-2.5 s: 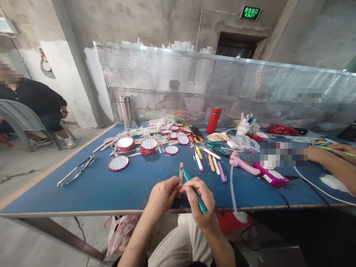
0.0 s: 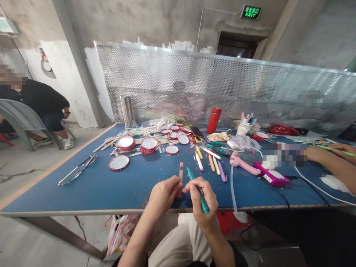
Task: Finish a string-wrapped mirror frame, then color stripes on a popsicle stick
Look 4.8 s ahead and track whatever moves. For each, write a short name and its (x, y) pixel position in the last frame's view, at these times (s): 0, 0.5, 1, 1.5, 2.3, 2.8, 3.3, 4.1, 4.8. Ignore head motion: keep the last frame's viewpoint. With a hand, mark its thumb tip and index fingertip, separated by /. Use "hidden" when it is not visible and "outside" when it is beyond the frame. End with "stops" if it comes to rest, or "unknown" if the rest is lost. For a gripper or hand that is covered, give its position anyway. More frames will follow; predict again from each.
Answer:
teal marker: (198, 191) (195, 191) (194, 190) (203, 186) (197, 180) (192, 181) (191, 183) (190, 199) (189, 211)
right hand: (193, 186)/(189, 187) (190, 187)/(186, 188) (189, 186)/(185, 187) (197, 184)/(194, 178) (190, 179)/(188, 172) (187, 179)/(184, 173) (187, 181)/(183, 175) (185, 196)/(183, 187) (185, 212)/(179, 204)

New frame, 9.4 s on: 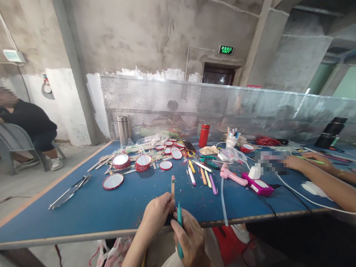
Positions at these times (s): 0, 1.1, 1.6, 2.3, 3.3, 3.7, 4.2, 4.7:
teal marker: (180, 228) (196, 218) (192, 205) (186, 202) stops
right hand: (178, 231)/(171, 221) (190, 219)/(188, 204) (189, 199)/(183, 194) (180, 199)/(180, 196) stops

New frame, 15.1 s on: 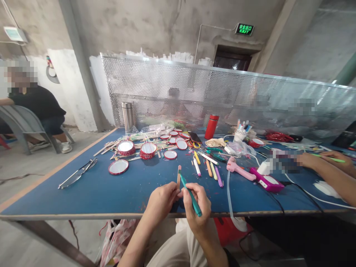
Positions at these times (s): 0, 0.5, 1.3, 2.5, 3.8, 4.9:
teal marker: (191, 195) (191, 196) (191, 195) (204, 166) stops
right hand: (187, 191)/(186, 187) (186, 192)/(185, 188) (187, 192)/(186, 188) (213, 165)/(209, 165) (215, 164)/(215, 168) unknown

